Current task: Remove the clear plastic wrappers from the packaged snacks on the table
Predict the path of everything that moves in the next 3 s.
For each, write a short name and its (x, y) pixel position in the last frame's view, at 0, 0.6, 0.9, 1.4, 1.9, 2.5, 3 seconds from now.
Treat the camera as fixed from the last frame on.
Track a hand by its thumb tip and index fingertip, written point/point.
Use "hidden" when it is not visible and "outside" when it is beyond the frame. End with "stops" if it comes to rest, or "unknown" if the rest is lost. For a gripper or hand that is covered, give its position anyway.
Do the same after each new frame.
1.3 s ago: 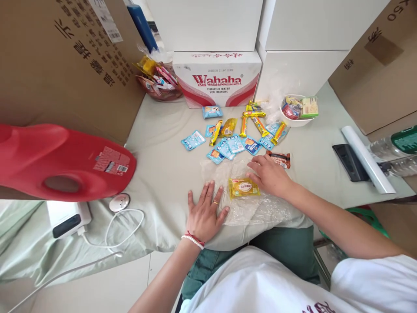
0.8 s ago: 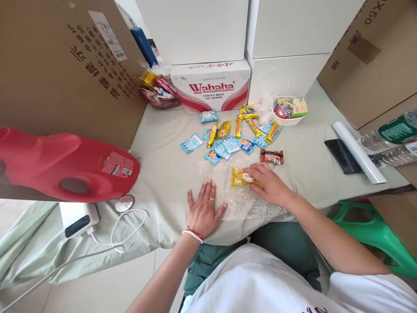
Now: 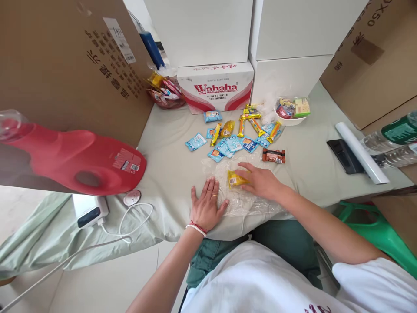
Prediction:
clear plastic wrap sheet: (242, 190) (242, 190) (240, 186) (234, 175) (229, 175) (235, 176) (237, 175)
left hand: (226, 200)/(219, 180) (213, 203)/(218, 184) (213, 217)/(221, 196) (209, 178)/(207, 177) (216, 175)/(206, 168) (225, 175)/(229, 173) (236, 191)/(236, 175)
right hand: (244, 183)/(236, 171) (250, 190)/(243, 178) (264, 207)/(257, 206) (253, 164)/(251, 163) (238, 163)/(235, 165) (235, 187)/(228, 187) (254, 179)/(253, 176)

